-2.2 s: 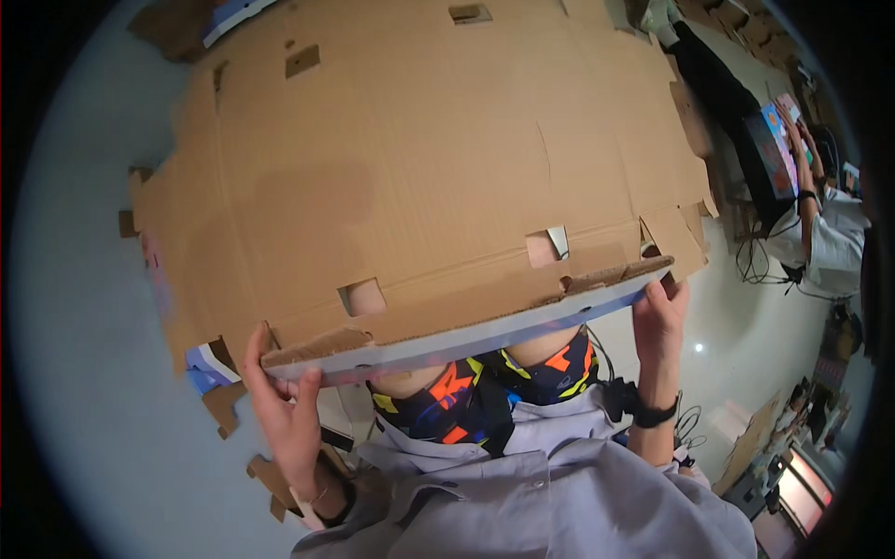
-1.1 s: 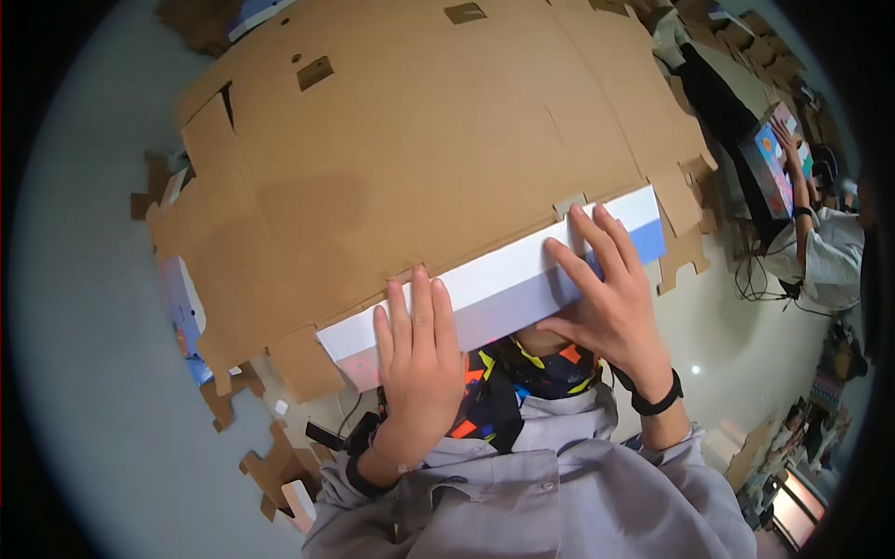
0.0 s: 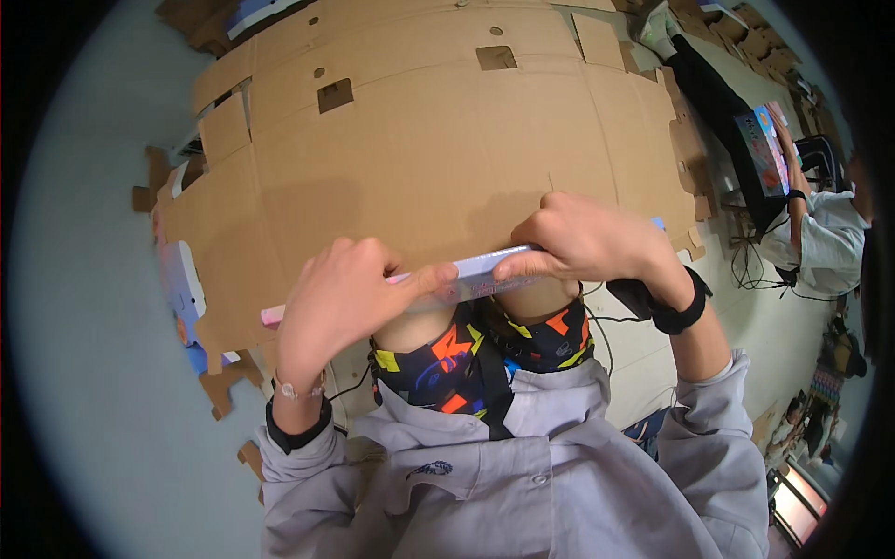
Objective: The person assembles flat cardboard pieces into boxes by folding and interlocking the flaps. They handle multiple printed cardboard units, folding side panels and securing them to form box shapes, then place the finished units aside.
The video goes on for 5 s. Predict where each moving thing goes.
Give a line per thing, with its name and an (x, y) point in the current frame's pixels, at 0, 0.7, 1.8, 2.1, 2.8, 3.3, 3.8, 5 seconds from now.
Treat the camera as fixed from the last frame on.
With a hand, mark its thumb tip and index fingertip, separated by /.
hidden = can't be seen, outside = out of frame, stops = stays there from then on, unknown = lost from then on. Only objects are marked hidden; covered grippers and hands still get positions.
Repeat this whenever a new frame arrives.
printed cardboard box blank with orange and blue flaps: (427, 175) (441, 227) (461, 254) (455, 246) (452, 242) (446, 203) (456, 187) (460, 171)
left hand: (450, 276)/(373, 306) (462, 302)/(431, 316) (399, 446)/(384, 415) (329, 482)/(324, 473) (286, 411)/(294, 402) (230, 351)/(222, 339) (291, 353)/(254, 317) (266, 318)/(246, 290)
right hand: (500, 277)/(540, 260) (500, 323)/(538, 306) (637, 373)/(649, 321) (650, 420)/(660, 368) (663, 342)/(649, 324) (677, 231)/(689, 213) (659, 238)/(671, 201) (673, 224)/(667, 199)

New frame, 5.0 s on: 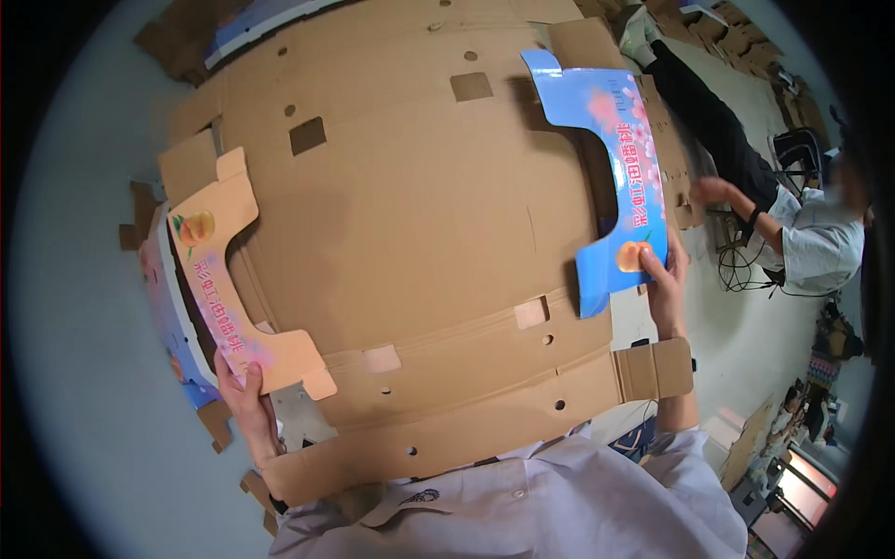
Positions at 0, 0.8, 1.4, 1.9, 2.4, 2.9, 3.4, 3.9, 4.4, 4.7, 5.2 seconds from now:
printed cardboard box blank with orange and blue flaps: (420, 217) (400, 236) (428, 270) (426, 273) (434, 289) (437, 303) (447, 294) (435, 281) (443, 280) stops
left hand: (248, 362)/(228, 334) (156, 170)/(204, 148) (298, 185)/(291, 195) (258, 256)/(226, 225) (292, 341)/(321, 301) (328, 317)/(327, 302) (327, 312)/(324, 302) (212, 179)/(213, 138) (224, 130)/(187, 92) (216, 159)/(229, 133) (195, 148)/(230, 143)
right hand: (646, 251)/(641, 222) (580, 45)/(546, 71) (480, 124)/(499, 139) (586, 152)/(569, 105) (576, 250)/(550, 209) (563, 240)/(544, 200) (569, 234)/(558, 204) (588, 73)/(570, 58) (551, 31)/outside (550, 73)/(550, 55) (586, 51)/(555, 63)

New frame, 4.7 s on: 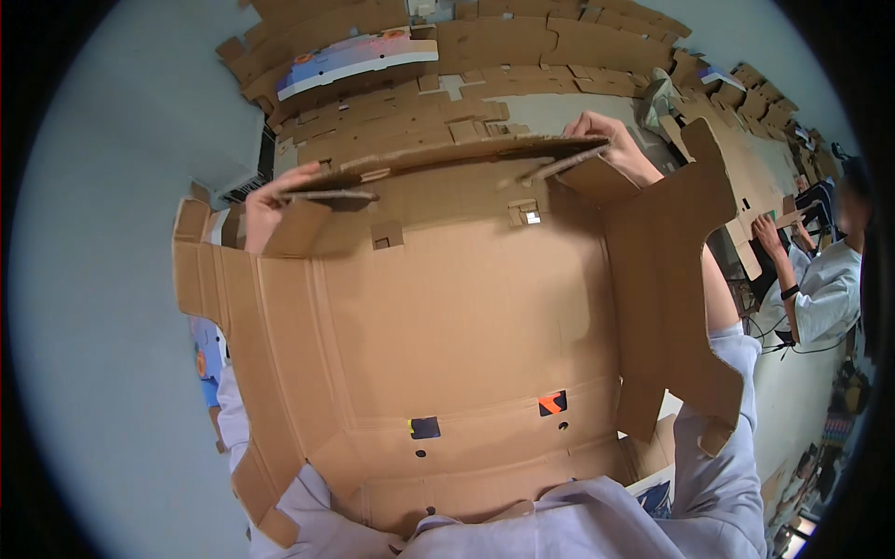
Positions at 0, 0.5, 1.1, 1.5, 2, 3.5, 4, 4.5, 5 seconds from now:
printed cardboard box blank with orange and blue flaps: (468, 321) (471, 321) (470, 320) (469, 316) (467, 320) (467, 318) (462, 303) stops
left hand: (292, 190)/(305, 171) (278, 175)/(305, 179) (290, 227)/(297, 172) (299, 212)/(311, 160) (303, 230)/(322, 172) (297, 231)/(303, 206) (346, 232)/(369, 198) (394, 210)/(418, 220) (374, 212)/(380, 209)
right hand: (568, 154)/(570, 139) (598, 134)/(574, 145) (612, 183)/(572, 130) (612, 166)/(572, 125) (581, 175)/(574, 133) (636, 107)/(593, 93) (544, 193)/(540, 176) (488, 188)/(477, 205) (510, 176)/(499, 173)

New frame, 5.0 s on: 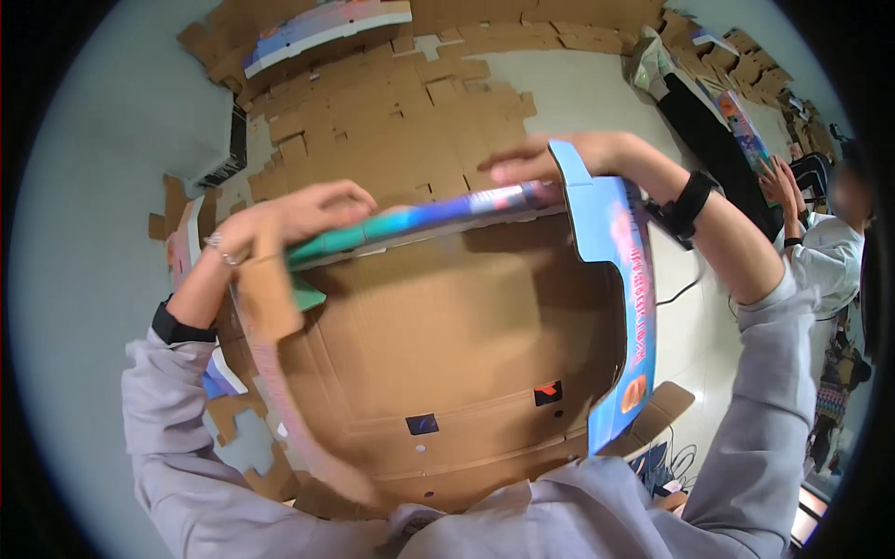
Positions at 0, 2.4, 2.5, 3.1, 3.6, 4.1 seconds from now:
printed cardboard box blank with orange and blue flaps: (461, 328) (650, 204) (662, 195) (647, 184) stops
printed cardboard box blank with blue and pink flaps: (385, 157) (385, 157) (385, 157) (385, 157) (413, 120) (334, 149)
left hand: (358, 226)/(364, 211) (433, 251)/(433, 237) (431, 252)/(430, 239) (433, 257)/(435, 244) (429, 256)/(433, 247) (326, 245)/(347, 239)
right hand: (505, 177)/(491, 160) (652, 284)/(646, 279) (670, 278)/(660, 269) (534, 233)/(538, 233) (515, 225)/(527, 215) (501, 73)/(497, 92)

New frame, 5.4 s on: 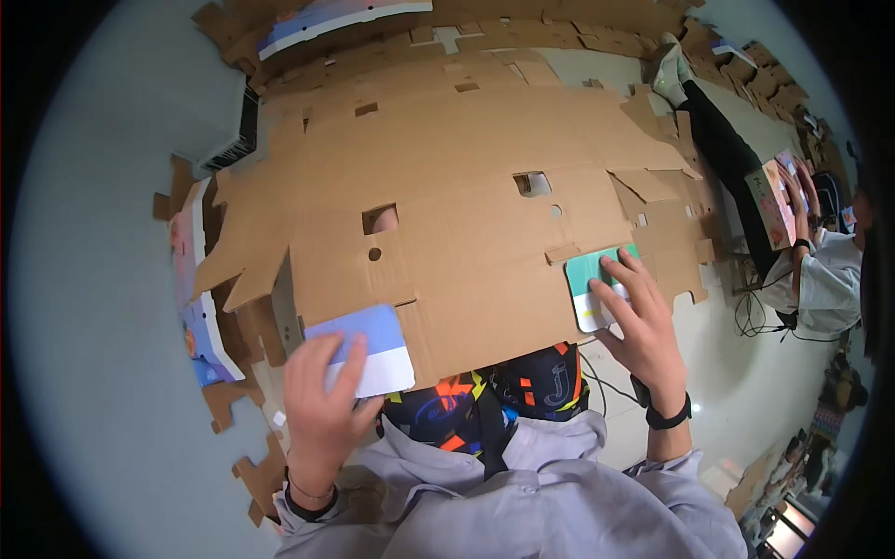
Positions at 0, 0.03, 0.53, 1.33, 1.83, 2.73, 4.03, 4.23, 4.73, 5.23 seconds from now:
printed cardboard box blank with blue and pink flaps: (434, 140) (434, 140) (446, 154) (457, 206) (456, 221) (468, 295) (471, 301) (473, 295) (464, 243) (473, 246)
left hand: (370, 386)/(353, 343) (370, 386)/(359, 347) (363, 398)/(369, 376) (411, 347)/(389, 337) (428, 385)/(419, 347) (446, 365)/(421, 364) (318, 465)/(312, 453) (350, 460)/(338, 449) (267, 360)/(263, 339) (250, 363)/(260, 335)
right hand: (598, 330)/(595, 285) (601, 327)/(595, 282) (594, 352)/(609, 313) (540, 387)/(550, 329) (517, 385)/(548, 327) (524, 348)/(548, 338) (647, 397)/(634, 387) (661, 351)/(647, 340) (652, 293)/(651, 275) (663, 288)/(668, 266)

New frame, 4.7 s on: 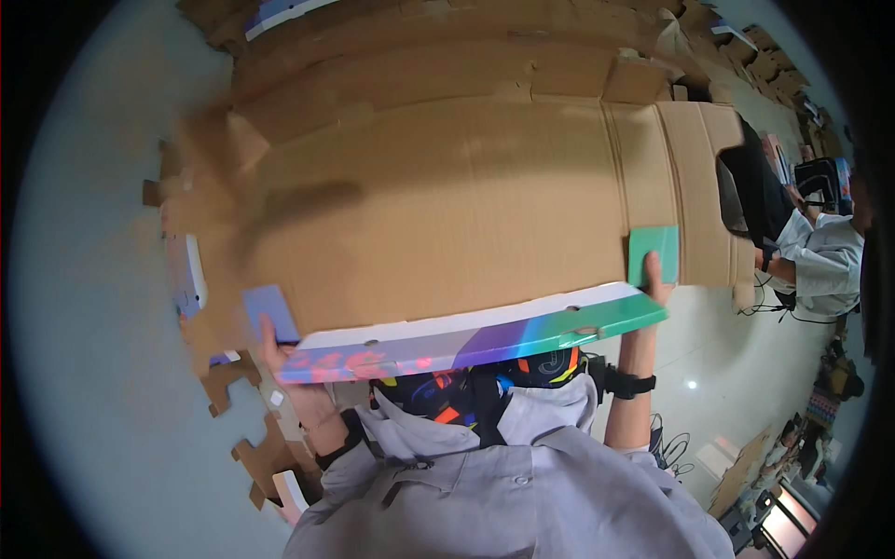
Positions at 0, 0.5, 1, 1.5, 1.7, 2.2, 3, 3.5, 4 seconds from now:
printed cardboard box blank with blue and pink flaps: (447, 203) (454, 208) (452, 207) (453, 204) (457, 198) (461, 200) (456, 209) (455, 214) (480, 250)
left hand: (256, 337)/(253, 317) (239, 341)/(249, 312) (238, 311)/(217, 303) (250, 339)/(226, 317) (268, 339)/(241, 314) (282, 336)/(241, 301) (278, 339)/(254, 288) (238, 201)/(248, 159) (228, 174)/(278, 196)
right hand: (649, 263)/(648, 245) (660, 257)/(666, 236) (698, 264)/(694, 245) (668, 259)/(673, 229) (658, 264)/(661, 226) (670, 256)/(675, 213) (669, 260)/(665, 198) (632, 92)/(608, 75) (647, 84)/(620, 125)

